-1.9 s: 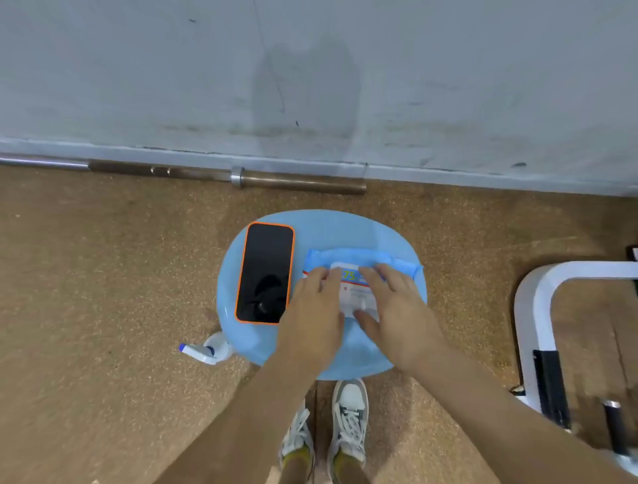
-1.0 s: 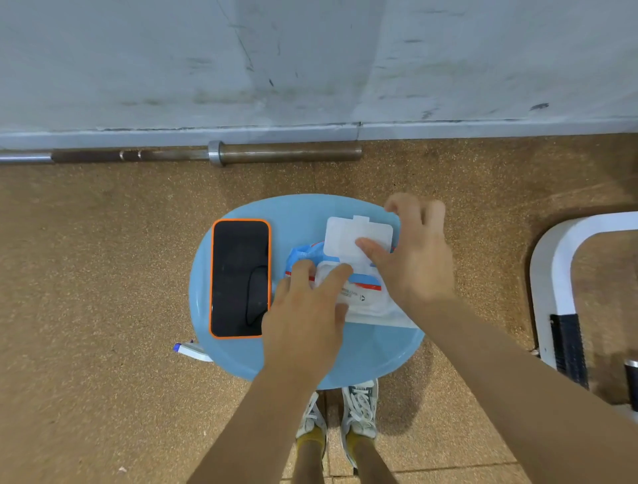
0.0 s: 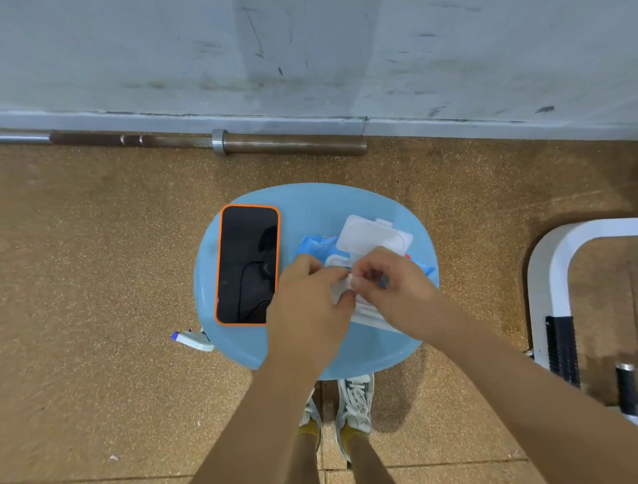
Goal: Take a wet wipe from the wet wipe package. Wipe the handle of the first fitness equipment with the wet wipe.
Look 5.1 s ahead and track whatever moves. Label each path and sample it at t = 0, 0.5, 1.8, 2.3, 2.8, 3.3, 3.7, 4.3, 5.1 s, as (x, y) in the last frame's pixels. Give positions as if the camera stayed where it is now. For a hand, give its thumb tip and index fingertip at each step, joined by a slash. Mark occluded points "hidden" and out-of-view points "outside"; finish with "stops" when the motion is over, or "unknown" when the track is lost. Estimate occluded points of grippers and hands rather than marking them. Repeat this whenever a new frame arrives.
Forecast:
white wet wipe: (351, 282) (366, 267) (391, 343) hidden hidden hidden hidden hidden hidden
left hand: (351, 284)/(353, 273) (353, 274)/(350, 274) (391, 310)/(389, 318) unknown
right hand: (351, 281)/(353, 285) (368, 262)/(362, 259) (394, 340)/(391, 317) unknown

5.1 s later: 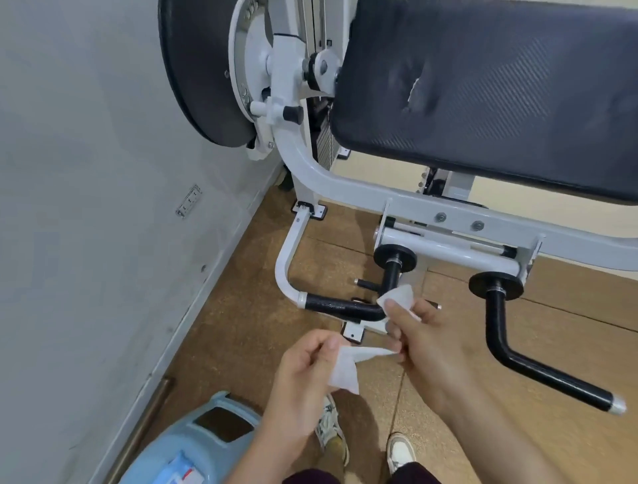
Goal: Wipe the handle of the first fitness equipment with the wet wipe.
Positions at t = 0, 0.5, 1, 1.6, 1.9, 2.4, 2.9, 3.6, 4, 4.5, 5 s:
white wet wipe: (367, 349) (305, 311) (301, 303) (301, 296) (305, 295) (312, 298) (318, 297) (330, 298) (331, 300) (326, 297) (338, 304)
left hand: (341, 336)/(355, 350) (301, 306)/(305, 301) (299, 313)/(305, 300) (303, 301)/(304, 288) (306, 306)/(308, 296) (308, 311)/(315, 302) (316, 287)/(316, 297) (329, 300)/(330, 293) (326, 310)/(339, 297) (309, 301)/(330, 285) (328, 301)/(336, 299)
right hand: (386, 303)/(380, 307) (300, 318)/(312, 340) (305, 303)/(300, 302) (307, 289)/(305, 298) (310, 306)/(310, 299) (325, 313)/(321, 304) (325, 321)/(321, 303) (337, 319)/(330, 302) (341, 314)/(338, 297) (339, 307)/(335, 292) (345, 313)/(346, 302)

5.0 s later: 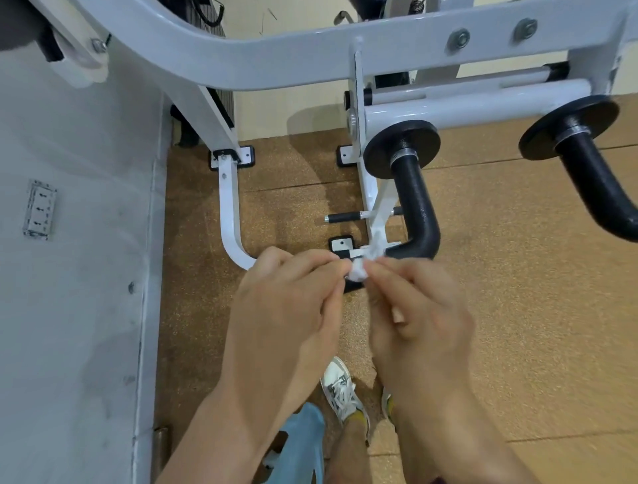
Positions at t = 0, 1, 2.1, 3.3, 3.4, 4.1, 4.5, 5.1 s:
white wet wipe: (358, 269) (393, 247) (414, 212) (408, 163) (415, 168) (402, 143) (401, 160) (393, 174)
left hand: (339, 276)/(351, 264) (380, 265)/(388, 253) (409, 241)/(415, 218) (441, 236)/(421, 231) (437, 230)/(421, 228) (414, 138)/(409, 133) (397, 150)/(404, 158) (384, 174)/(399, 184)
right hand: (375, 279)/(369, 259) (405, 255)/(399, 252) (421, 215)/(418, 211) (410, 165)/(412, 159) (418, 172)/(419, 166) (414, 154)/(409, 146) (407, 154)/(399, 149) (439, 171)/(427, 159)

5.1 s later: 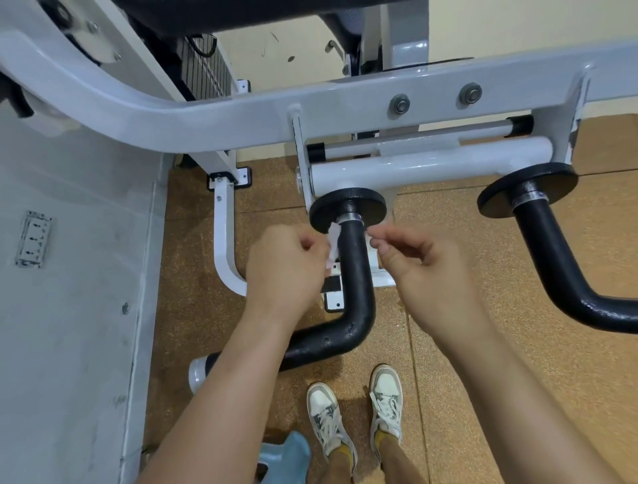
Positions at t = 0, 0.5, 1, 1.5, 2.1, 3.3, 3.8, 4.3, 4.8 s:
white wet wipe: (334, 239) (346, 223) (369, 222) (370, 222) (372, 226) (373, 246) (373, 254) (378, 326) (375, 330)
left hand: (326, 239)/(339, 251) (346, 216)/(346, 219) (359, 240)/(360, 209) (360, 240)/(385, 220) (378, 265)/(366, 215) (377, 301)/(364, 233) (378, 323)/(376, 268) (354, 331)/(361, 284) (318, 353)/(342, 319)
right hand: (378, 240)/(364, 229) (359, 233)/(341, 217) (372, 226)/(363, 223) (371, 230)/(370, 224) (368, 229)/(373, 225) (369, 246)/(371, 242) (373, 257)/(372, 251) (378, 322)/(382, 319) (366, 336)/(372, 324)

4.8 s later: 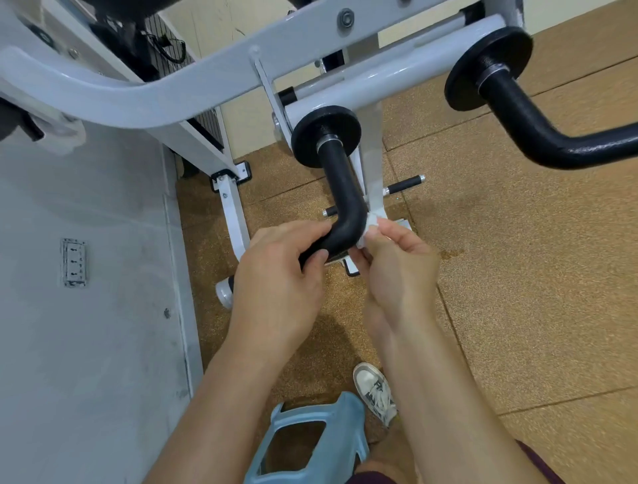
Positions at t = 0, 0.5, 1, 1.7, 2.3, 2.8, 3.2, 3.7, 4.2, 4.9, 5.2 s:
white wet wipe: (369, 228) (325, 268) (323, 268) (298, 280) (255, 302) (237, 306) (226, 314) (223, 282) (242, 265) (285, 246) (296, 243)
left hand: (319, 250)/(333, 216) (287, 285)/(303, 269) (324, 283)/(333, 270) (305, 293)/(309, 275) (247, 308)/(259, 284) (242, 310)/(244, 289) (223, 318)/(227, 297) (234, 267)/(239, 288) (240, 267)/(244, 270) (279, 251)/(294, 250) (296, 245)/(293, 263)
right hand: (363, 235)/(365, 224) (325, 266)/(335, 261) (316, 275)/(323, 264) (301, 285)/(308, 265) (279, 290)/(267, 264) (292, 319)/(272, 272) (296, 323)/(269, 276) (291, 305)/(264, 280) (282, 200)/(258, 181) (333, 213)/(335, 197) (343, 219)/(342, 174)

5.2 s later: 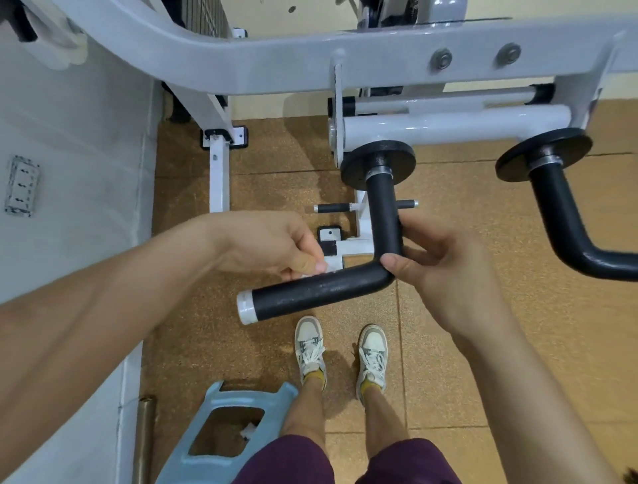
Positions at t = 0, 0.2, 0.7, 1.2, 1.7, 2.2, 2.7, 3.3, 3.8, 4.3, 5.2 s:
white wet wipe: (325, 267) (348, 263) (372, 249) (370, 208) (365, 204) (366, 184) (356, 186) (352, 188) (387, 168) (436, 184) outside
left hand: (327, 271)/(316, 286) (345, 266)/(329, 284) (374, 251)/(368, 272) (376, 223)/(372, 222) (368, 202)/(371, 212) (372, 169)/(361, 182) (355, 188)/(351, 185) (358, 196)/(349, 183) (391, 166)/(391, 160) (408, 171)/(435, 165) outside
right hand: (383, 261)/(391, 213) (389, 263)/(396, 220) (387, 262)/(398, 217) (387, 258)/(395, 218) (383, 249)/(395, 213) (382, 247)/(392, 214) (387, 246)/(397, 214) (388, 247)/(399, 217) (414, 228)/(414, 209) (430, 191)/(426, 173) outside

